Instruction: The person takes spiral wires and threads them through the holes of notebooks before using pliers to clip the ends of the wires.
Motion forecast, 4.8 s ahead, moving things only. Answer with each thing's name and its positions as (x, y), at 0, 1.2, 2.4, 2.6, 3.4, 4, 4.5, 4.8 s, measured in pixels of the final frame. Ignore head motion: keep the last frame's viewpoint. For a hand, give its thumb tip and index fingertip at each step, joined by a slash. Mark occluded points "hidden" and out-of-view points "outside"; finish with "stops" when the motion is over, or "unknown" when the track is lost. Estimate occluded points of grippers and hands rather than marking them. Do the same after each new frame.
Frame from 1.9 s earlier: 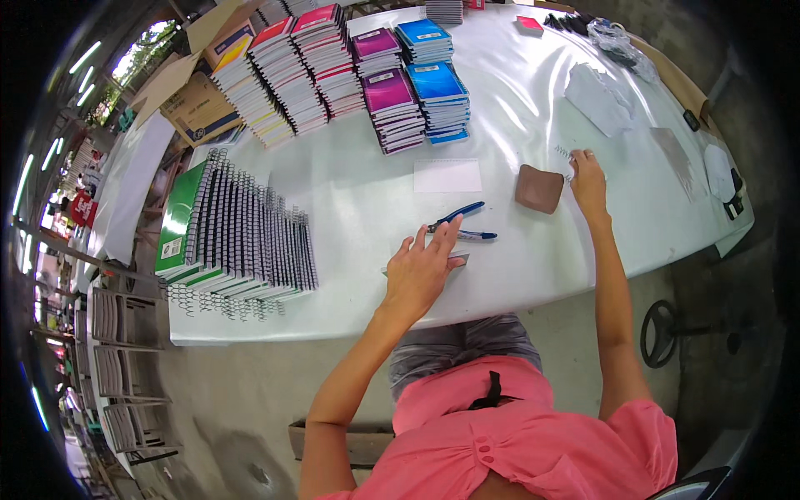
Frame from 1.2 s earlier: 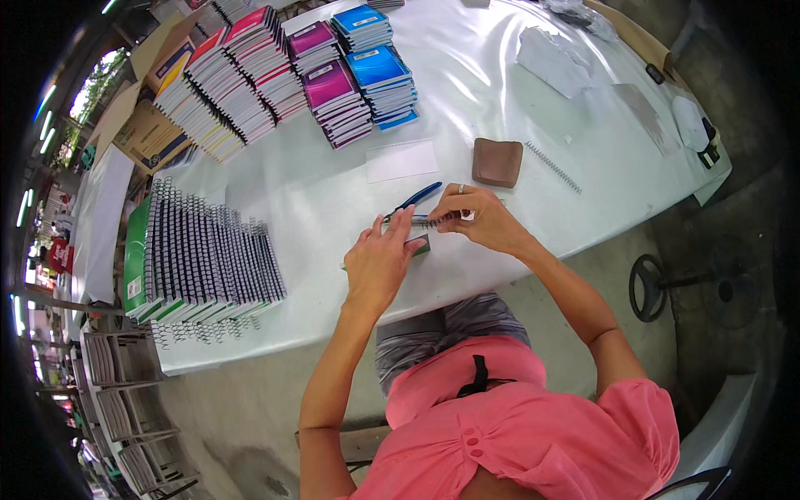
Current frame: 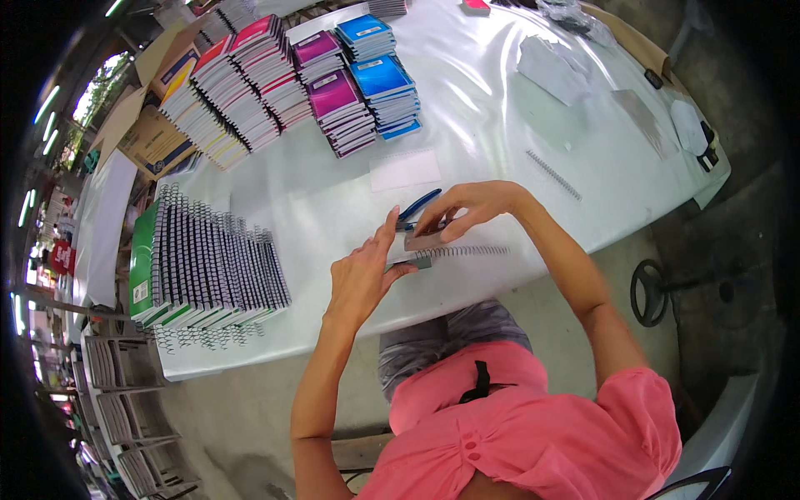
green notebook: (406, 264) (392, 257) (355, 238) (358, 235) (343, 233) (54, 258) (85, 262) (138, 272)
black spiral wire: (460, 251) (419, 243) (360, 239) (363, 240) (361, 235) (44, 255) (78, 229) (158, 252)
brown leather pad: (428, 237) (404, 227) (496, 178) stops
blue-handled pliers: (418, 212) (418, 212) (403, 213) (404, 215) (392, 274) (400, 224) stops
left hand: (414, 271)/(395, 208) (388, 262)/(339, 210) (358, 252)/(344, 228) (365, 259)/(348, 236) (362, 258)/(352, 228) (85, 274)/(64, 225) (88, 227)/(102, 204) (138, 257)/(131, 228)
right hand: (454, 242)/(424, 233) (421, 234)/(392, 231) (413, 227)/(402, 204) (415, 235)/(402, 211) (397, 264)/(385, 267) (359, 229)/(338, 199) (122, 248)/(100, 239) (164, 205)/(158, 174)

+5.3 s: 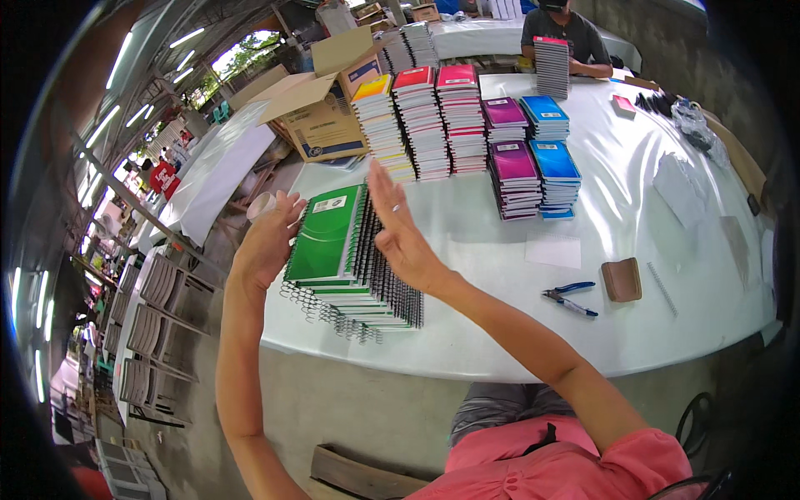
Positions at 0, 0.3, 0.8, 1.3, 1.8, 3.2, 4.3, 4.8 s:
green notebook: (325, 234) (322, 238) (309, 237) (309, 237) (311, 236) (310, 243) (361, 236) (361, 236)
black spiral wire: (354, 231) (350, 250) (337, 238) (337, 238) (336, 239) (324, 265) (343, 255) (343, 255)
stack of green spiral notebooks: (354, 266) (353, 267) (348, 262) (345, 262) (348, 260) (354, 275) (395, 275) (395, 275)
left hand: (284, 195)/(298, 199) (303, 191)/(328, 194) (305, 238)/(330, 236) (321, 259)/(343, 255) (316, 258)/(338, 255) (276, 232)/(299, 224) (238, 243)/(228, 207) (281, 214)/(254, 174)

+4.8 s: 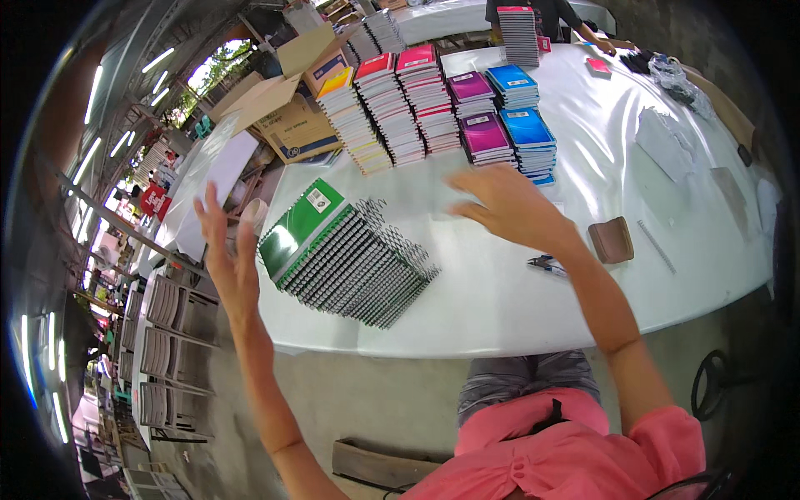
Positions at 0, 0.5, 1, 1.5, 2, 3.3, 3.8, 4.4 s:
blue-handled pliers: (546, 264) (556, 278) (547, 279) (410, 261) (387, 257) (389, 264) (389, 261) (396, 263)
left hand: (249, 217)/(222, 184) (379, 236)/(363, 205) (391, 201)/(399, 164) (367, 206)/(425, 179) (361, 202)/(423, 178) (370, 210)/(427, 184) (372, 216)/(428, 187) (372, 221)/(427, 191)
right hand: (462, 225)/(457, 193) (558, 290)/(553, 271) (547, 293)/(547, 265) (415, 218)/(383, 281) (394, 208)/(362, 274) (400, 225)/(364, 288) (399, 225)/(368, 287) (404, 225)/(373, 284)

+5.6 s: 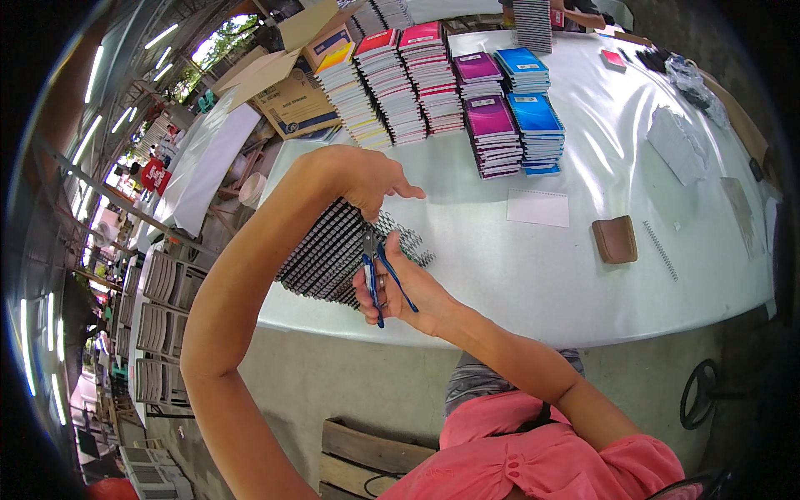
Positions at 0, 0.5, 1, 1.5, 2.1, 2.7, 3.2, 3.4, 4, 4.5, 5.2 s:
blue-handled pliers: (379, 266) (382, 270) (382, 269) (385, 270) (388, 274) (393, 275) stops
left hand: (365, 219)/(419, 192) (367, 215)/(422, 198) (368, 221)/(420, 207) (369, 217)/(425, 207) (381, 222)/(420, 212) (380, 225)/(408, 216) (388, 230)/(410, 222) (386, 229)/(409, 220) (395, 233)/(400, 225) (397, 242)/(402, 230) (395, 239)/(403, 233)
right hand: (396, 229)/(361, 284) (399, 234)/(364, 290) (397, 234)/(364, 290) (400, 237)/(367, 290) (404, 242)/(372, 292) (407, 243)/(377, 292) (408, 246)/(386, 296) (409, 244)/(381, 295) (411, 248)/(383, 295) (412, 244)/(388, 292) (413, 250)/(389, 298)

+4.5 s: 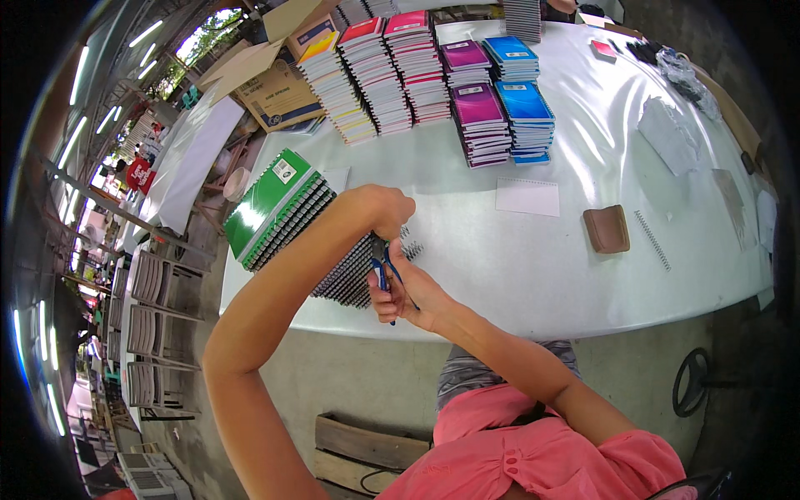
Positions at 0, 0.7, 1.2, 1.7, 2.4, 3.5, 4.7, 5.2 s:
blue-handled pliers: (385, 269) (386, 269) (392, 273) (389, 270) (395, 273) (401, 285) (403, 278) (406, 290)
left hand: (384, 234)/(389, 222) (382, 231)/(390, 225) (385, 230)/(393, 221) (383, 233)/(392, 226) (390, 241)/(398, 231) (394, 242)/(403, 233) (400, 249)/(405, 240) (402, 248)/(406, 240)
right hand: (400, 236)/(375, 286) (400, 242)/(377, 292) (405, 245)/(379, 293) (402, 243)/(381, 292) (407, 245)/(388, 292) (411, 254)/(388, 299) (417, 251)/(396, 294) (418, 256)/(393, 300)

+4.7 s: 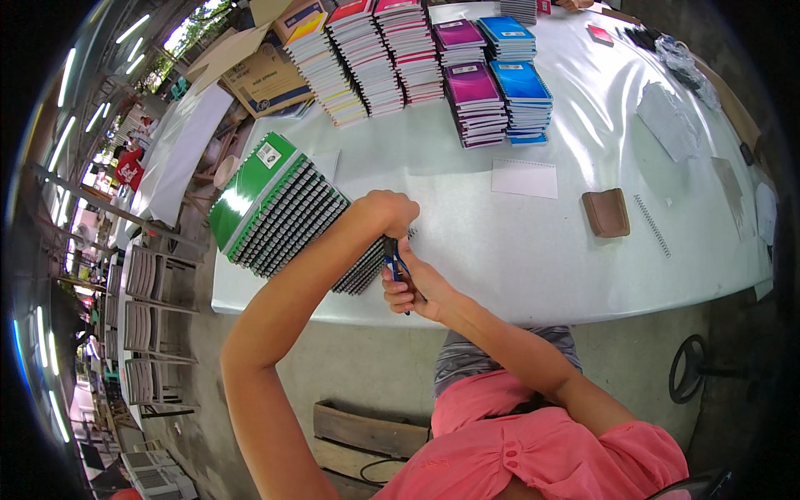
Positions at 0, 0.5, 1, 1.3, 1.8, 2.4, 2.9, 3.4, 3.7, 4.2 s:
blue-handled pliers: (395, 264) (399, 275) (401, 277) (401, 271) (400, 276) (401, 270) (403, 272) (407, 271) stops

